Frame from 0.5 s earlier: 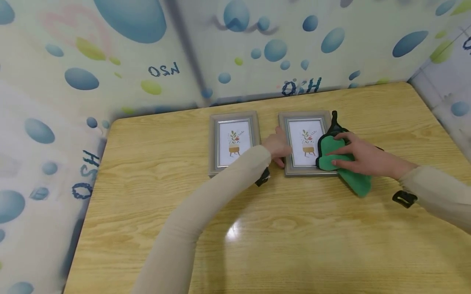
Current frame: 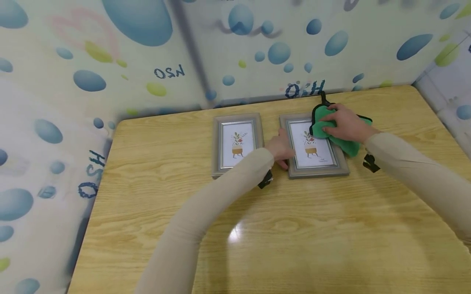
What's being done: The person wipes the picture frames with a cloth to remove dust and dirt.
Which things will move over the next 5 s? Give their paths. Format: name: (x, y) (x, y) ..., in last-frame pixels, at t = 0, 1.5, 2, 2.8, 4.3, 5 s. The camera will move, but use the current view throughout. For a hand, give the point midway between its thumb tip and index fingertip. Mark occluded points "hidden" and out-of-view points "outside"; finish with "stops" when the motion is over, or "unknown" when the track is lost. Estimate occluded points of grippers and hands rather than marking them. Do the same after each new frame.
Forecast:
green cloth with black trim: (339, 129) (337, 126) (344, 142) (349, 171) (352, 170) (328, 169)
left hand: (281, 141) (282, 141) (280, 141) (279, 141) (287, 155) (287, 158)
right hand: (320, 127) (324, 120) (330, 137) (323, 165) (328, 165) (302, 170)

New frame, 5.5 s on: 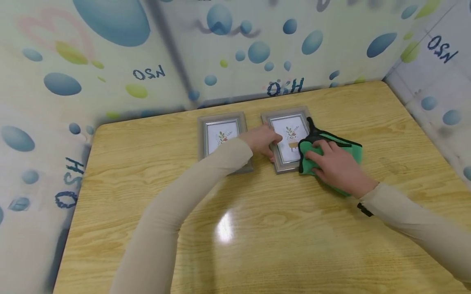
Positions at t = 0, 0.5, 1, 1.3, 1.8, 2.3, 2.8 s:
green cloth with black trim: (330, 158) (305, 157) (333, 149) (326, 151) (310, 152) (333, 147) (339, 147)
right hand: (304, 163) (282, 168) (315, 162) (305, 162) (290, 166) (322, 163) (334, 156)

